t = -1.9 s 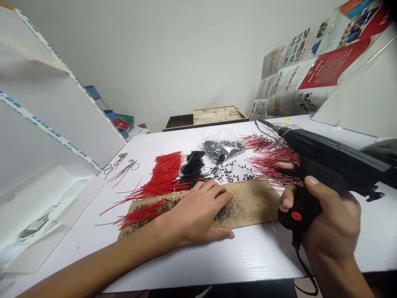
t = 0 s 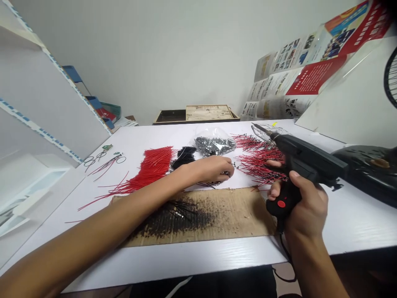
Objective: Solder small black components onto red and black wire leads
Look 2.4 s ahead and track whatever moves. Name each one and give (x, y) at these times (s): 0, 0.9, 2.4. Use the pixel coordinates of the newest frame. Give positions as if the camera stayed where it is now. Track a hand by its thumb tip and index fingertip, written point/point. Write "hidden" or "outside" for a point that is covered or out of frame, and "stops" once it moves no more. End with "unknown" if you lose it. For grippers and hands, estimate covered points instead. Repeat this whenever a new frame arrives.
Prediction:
black soldering gun: (301, 157) (301, 160) (293, 165)
left hand: (227, 177)/(229, 181) (211, 204)/(217, 211) (182, 213)/(182, 216)
right hand: (292, 169)/(272, 165) (291, 171)/(271, 165) (283, 177)/(272, 171)

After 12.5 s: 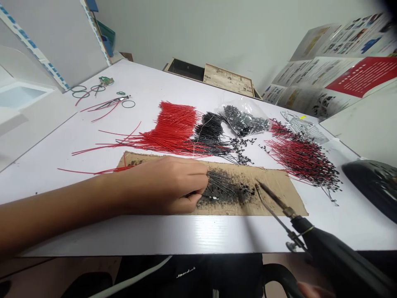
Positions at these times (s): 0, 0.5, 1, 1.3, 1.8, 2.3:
left hand: (195, 185)/(190, 198) (198, 191)/(187, 204) (202, 198)/(186, 206) (200, 196)/(186, 206) (200, 195)/(188, 206) (201, 191)/(190, 200)

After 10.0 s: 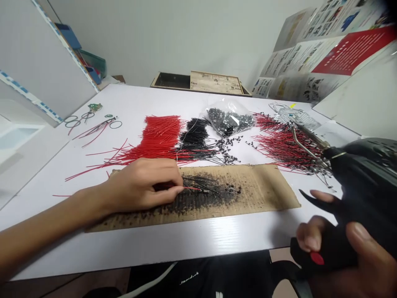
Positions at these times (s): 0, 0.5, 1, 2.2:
black soldering gun: hidden (386, 177) (379, 184) (373, 178)
red and black wire lead with small component: (194, 190) (276, 136) hidden hidden
left hand: (178, 187)/(178, 192) (284, 139)/(278, 142) (232, 184)/(231, 185) (223, 188)/(220, 189)

